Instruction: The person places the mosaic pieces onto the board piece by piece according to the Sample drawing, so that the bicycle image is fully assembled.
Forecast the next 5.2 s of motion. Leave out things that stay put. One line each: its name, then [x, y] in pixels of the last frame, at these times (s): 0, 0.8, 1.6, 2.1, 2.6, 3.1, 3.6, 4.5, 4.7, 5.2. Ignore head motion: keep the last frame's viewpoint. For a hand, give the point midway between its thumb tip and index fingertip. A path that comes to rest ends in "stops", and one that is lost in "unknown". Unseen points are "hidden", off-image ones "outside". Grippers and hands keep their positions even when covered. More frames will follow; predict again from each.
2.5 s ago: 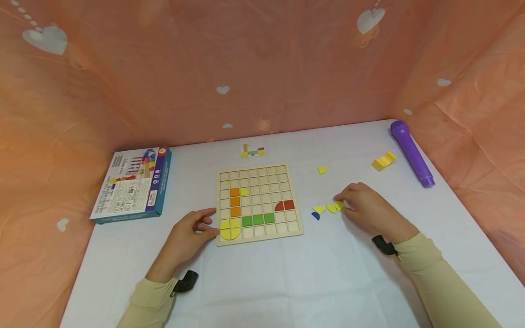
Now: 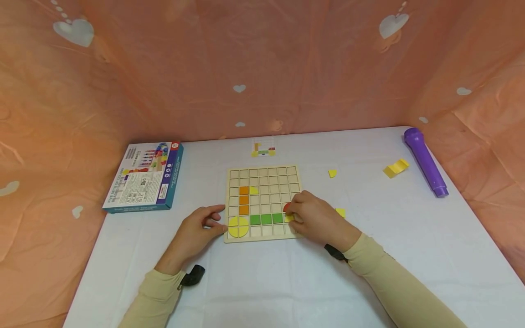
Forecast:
yellow quarter-circle tile: hidden [328, 213] [327, 210] [311, 212] [300, 216] stops
yellow quarter-circle tile: [340, 212] [340, 212] [340, 212] [340, 212] [340, 212] [340, 212] [340, 212] [340, 212] [340, 212] [322, 213]
right hand: [288, 220] [327, 215] [324, 213] [309, 214] [298, 217] [296, 218] [324, 212] [338, 214] [338, 214] [321, 215]

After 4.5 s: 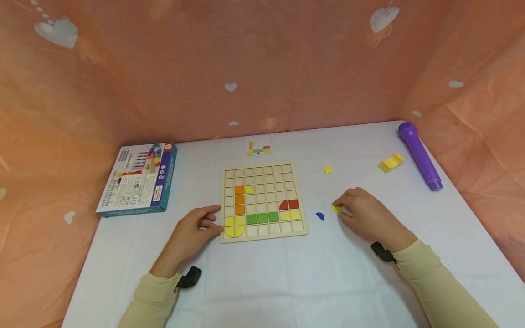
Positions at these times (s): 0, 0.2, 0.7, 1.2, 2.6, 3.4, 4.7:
yellow quarter-circle tile: [336, 209] [336, 209] [318, 210] [290, 222] stops
yellow quarter-circle tile: [327, 169] [327, 169] [327, 169] [327, 169] [327, 169] [328, 168] [303, 214]
right hand: [334, 211] [334, 211] [317, 212] [290, 225] [302, 209] [324, 171] [301, 218]

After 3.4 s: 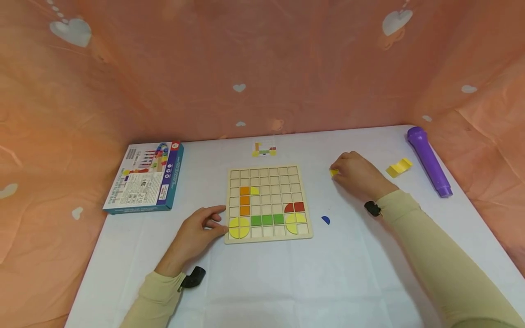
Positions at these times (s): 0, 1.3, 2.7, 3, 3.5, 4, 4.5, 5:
yellow quarter-circle tile: [335, 171] [309, 218] [301, 227] stops
right hand: [331, 174] [306, 221] [302, 227] [311, 224] [328, 221] [318, 219] stops

